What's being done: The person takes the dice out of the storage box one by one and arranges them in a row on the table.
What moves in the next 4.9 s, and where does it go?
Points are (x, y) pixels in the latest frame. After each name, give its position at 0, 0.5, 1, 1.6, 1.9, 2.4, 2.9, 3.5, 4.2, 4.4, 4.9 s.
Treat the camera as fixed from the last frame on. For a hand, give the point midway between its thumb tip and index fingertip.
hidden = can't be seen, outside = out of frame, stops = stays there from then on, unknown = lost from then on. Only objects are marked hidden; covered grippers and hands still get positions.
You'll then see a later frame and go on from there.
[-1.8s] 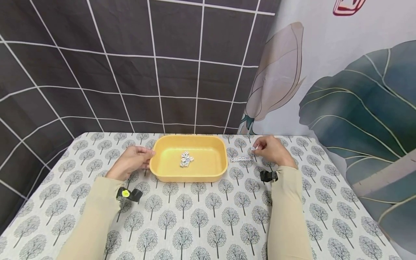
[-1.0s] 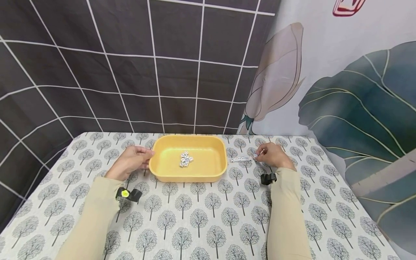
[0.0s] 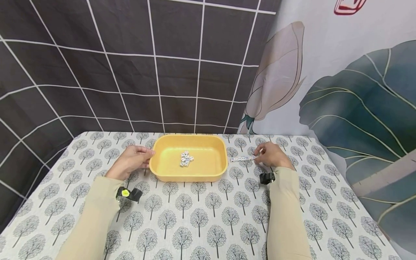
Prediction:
right hand: (257, 160) (256, 152) (247, 146) (231, 145) (223, 146) (210, 151) (199, 157) (195, 160) (195, 162) (195, 162) (199, 159)

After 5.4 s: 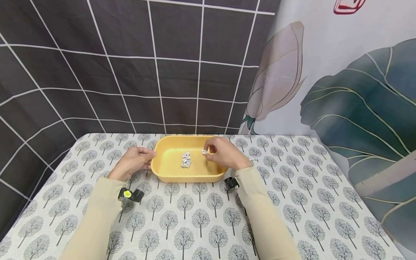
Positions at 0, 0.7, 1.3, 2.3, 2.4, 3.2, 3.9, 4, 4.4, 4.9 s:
small white die: (205, 152) (218, 147) (230, 144) (248, 143) (249, 143) (259, 148) (260, 154) stops
right hand: (207, 155) (221, 150) (233, 147) (251, 146) (252, 146) (261, 151) (263, 158) stops

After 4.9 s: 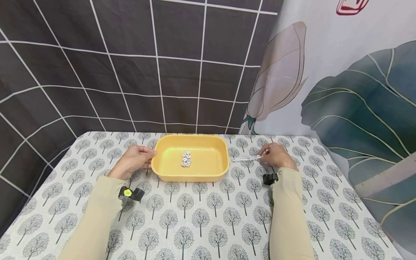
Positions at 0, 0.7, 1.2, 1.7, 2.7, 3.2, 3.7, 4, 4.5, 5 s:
right hand: (262, 159) (259, 150) (250, 146) (236, 144) (214, 147) (202, 154) (196, 158) (193, 164) (192, 167) (195, 165)

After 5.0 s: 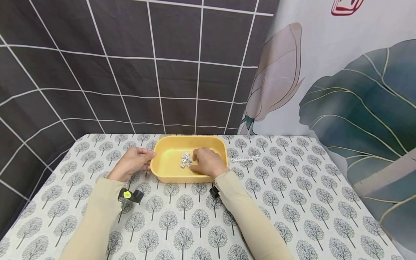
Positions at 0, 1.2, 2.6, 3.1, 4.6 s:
small white die: (190, 164) (190, 161) (196, 158) (202, 154) (234, 143)
right hand: (194, 166) (192, 165) (199, 162) (205, 156) (237, 146)

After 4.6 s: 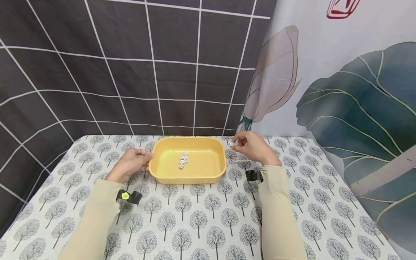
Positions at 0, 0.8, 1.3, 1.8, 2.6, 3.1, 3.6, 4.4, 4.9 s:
small white die: (232, 144) (251, 145) (258, 150) (261, 156) (259, 157) stops
right hand: (235, 147) (254, 147) (261, 151) (264, 158) (263, 158) (260, 150) (247, 144) (227, 142) (211, 146)

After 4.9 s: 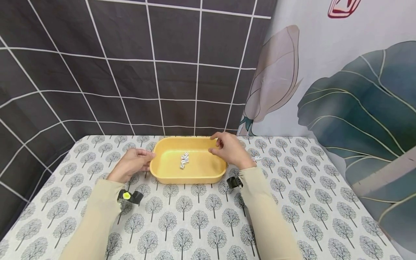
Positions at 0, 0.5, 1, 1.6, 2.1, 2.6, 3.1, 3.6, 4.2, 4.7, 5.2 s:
small white die: hidden hidden (187, 156) (187, 156) (190, 160) (191, 161) (192, 162) (195, 159) (202, 154) (212, 150) (219, 147)
right hand: (212, 146) (200, 151) (195, 156) (190, 159) (191, 163) (194, 164) (195, 165) (197, 163) (205, 156) (214, 153) (222, 150)

